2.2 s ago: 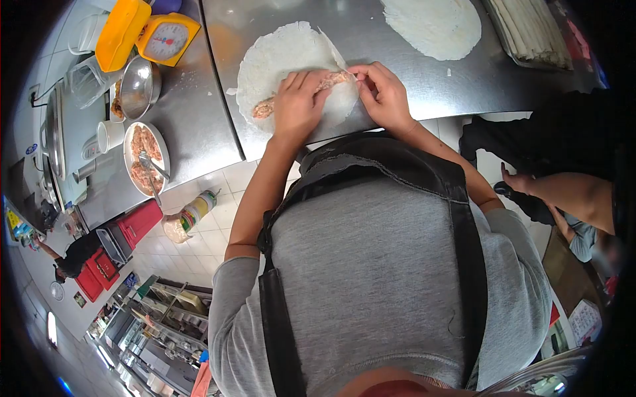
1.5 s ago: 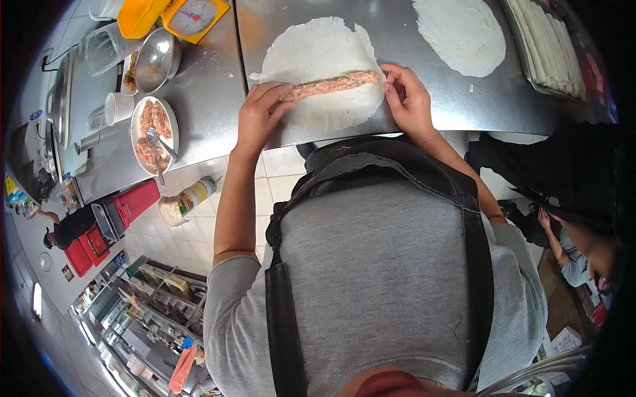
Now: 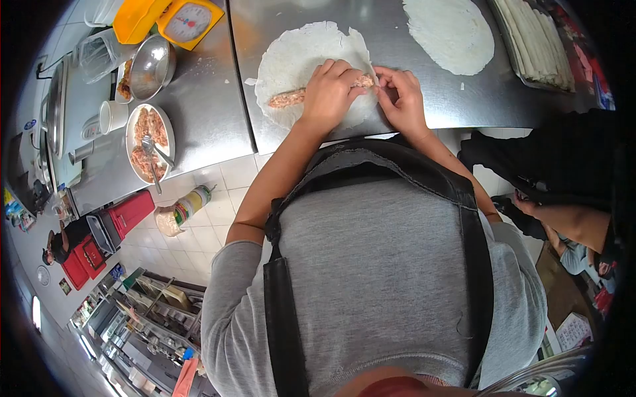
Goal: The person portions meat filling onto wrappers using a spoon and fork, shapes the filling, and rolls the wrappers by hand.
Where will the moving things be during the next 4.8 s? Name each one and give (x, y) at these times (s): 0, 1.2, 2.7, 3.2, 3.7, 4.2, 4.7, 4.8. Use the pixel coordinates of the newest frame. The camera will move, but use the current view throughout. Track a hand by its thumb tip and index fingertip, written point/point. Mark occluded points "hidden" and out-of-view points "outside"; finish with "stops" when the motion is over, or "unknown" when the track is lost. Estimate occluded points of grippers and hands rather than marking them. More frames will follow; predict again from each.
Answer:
left hand: (364, 92)/(361, 75) (358, 51)/(352, 39) (321, 52)/(346, 44) (347, 60)/(368, 50) (346, 63)/(361, 45) (134, 66)/(142, 74) (172, 56)/(187, 60) (234, 53)/(243, 64)
right hand: (377, 89)/(374, 71) (366, 86)/(360, 75) (367, 77)/(366, 65) (365, 78)/(365, 71) (365, 76)/(367, 69) (366, 75)/(369, 60) stops

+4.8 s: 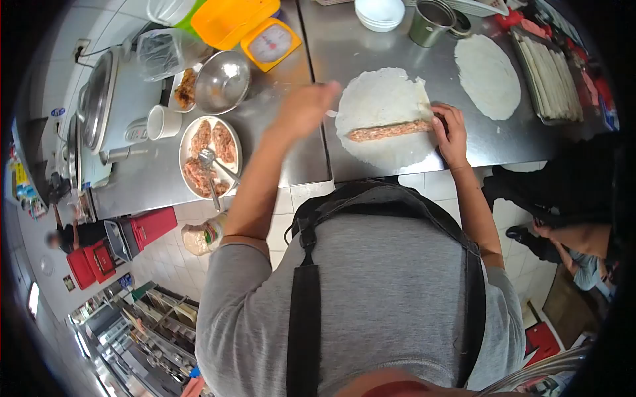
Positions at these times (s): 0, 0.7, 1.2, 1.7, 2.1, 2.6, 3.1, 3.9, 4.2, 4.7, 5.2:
left hand: (332, 86)/(330, 97) (394, 109)/(388, 76) (363, 85)/(357, 76) (347, 76)/(352, 70) (223, 74)/(223, 74) (333, 121)/(343, 108) (341, 125)/(350, 104) (343, 130)/(334, 126) (342, 129)/(336, 125) (344, 123)/(352, 119) (347, 101)/(352, 99)

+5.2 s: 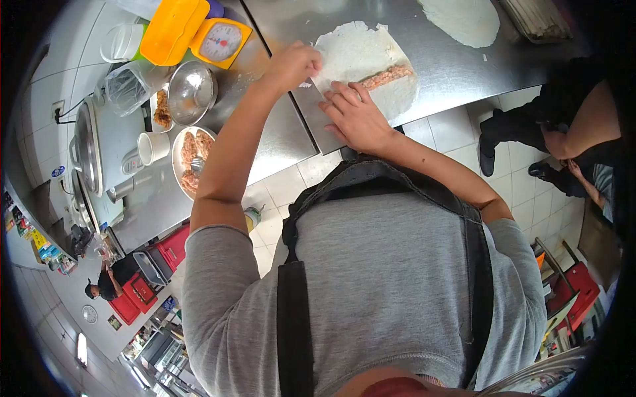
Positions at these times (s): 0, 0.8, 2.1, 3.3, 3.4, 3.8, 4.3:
spring roll wrapper with meat filling: (366, 73) (364, 76) (364, 75) (356, 62) stops
left hand: (311, 70)/(315, 66) (309, 121)/(321, 96) (346, 119)/(346, 113) (321, 81)/(316, 80) (318, 80)/(315, 77) (315, 85)/(324, 79) (316, 85)/(324, 82)
right hand: (328, 128)/(324, 106) (413, 67)/(405, 55) (416, 90)/(417, 83) (394, 51)/(393, 47) (395, 50)/(392, 43) (395, 47)/(389, 40) (402, 70)/(396, 56)

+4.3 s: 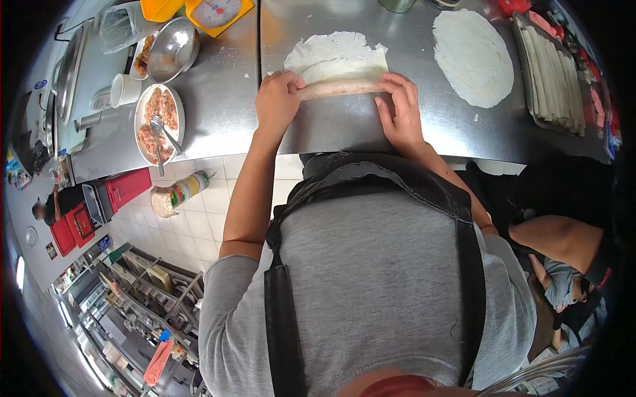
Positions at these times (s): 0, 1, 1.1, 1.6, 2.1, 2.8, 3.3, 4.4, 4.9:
left hand: (289, 84)/(298, 83) (319, 104)/(321, 87) (319, 105)/(319, 89) (339, 102)/(339, 85) (346, 103)/(350, 86) (305, 109)/(305, 93) (321, 106)/(320, 91) (309, 104)/(310, 87) (329, 93)/(332, 72)
right hand: (380, 100)/(379, 84) (374, 98)/(368, 75) (376, 100)/(369, 76) (365, 98)/(355, 74) (358, 99)/(345, 74) (379, 103)/(366, 75) (364, 104)/(345, 72) (377, 101)/(372, 84) (349, 93)/(344, 82)

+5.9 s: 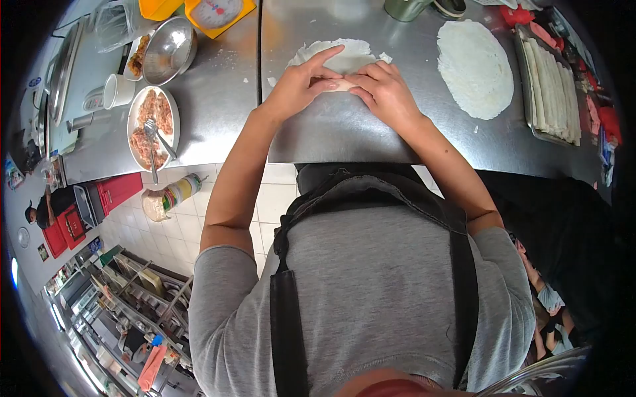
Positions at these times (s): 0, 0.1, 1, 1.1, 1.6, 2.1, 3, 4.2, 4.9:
spring roll wrapper with meat filling: (341, 77) (340, 76) (336, 63) (335, 63) (336, 56) (335, 44) (360, 76) (296, 52) (162, 76)
left hand: (335, 88)/(342, 51) (332, 81)/(342, 46) (323, 72)/(330, 51) (320, 72)/(321, 60) (327, 64)/(327, 55) (325, 51)/(326, 41) (332, 94)/(324, 64) (228, 97)/(224, 60) (148, 105)/(141, 91)
right hand: (354, 92)/(349, 82) (355, 87)/(350, 78) (351, 64)/(350, 60) (352, 60)/(350, 57) (346, 62)/(342, 54) (345, 47)/(337, 35) (337, 114)/(335, 67) (311, 35)/(302, 28) (164, 79)/(167, 37)

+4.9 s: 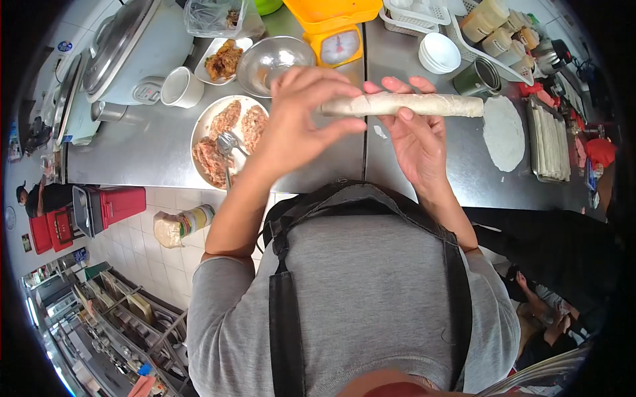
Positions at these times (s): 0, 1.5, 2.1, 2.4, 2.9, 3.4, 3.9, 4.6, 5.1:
spring roll wrapper with meat filling: (401, 104) (385, 81) (388, 84) (416, 95) (467, 126) (533, 143) (536, 166) (493, 160) (496, 157)
left hand: (360, 119)/(354, 101) (335, 103)/(346, 88) (349, 99)/(351, 69) (357, 99)/(367, 77) (436, 128)/(430, 120) (509, 140)/(502, 131) (536, 174)/(546, 159) (502, 158)/(506, 152) (501, 164)/(506, 155)
right hand: (405, 109)/(410, 75) (407, 77)/(404, 55) (403, 82)/(403, 49) (429, 96)/(437, 46) (477, 109)/(476, 85) (545, 150)/(540, 103) (547, 195)/(510, 168) (478, 171)/(470, 152) (484, 175)/(472, 154)

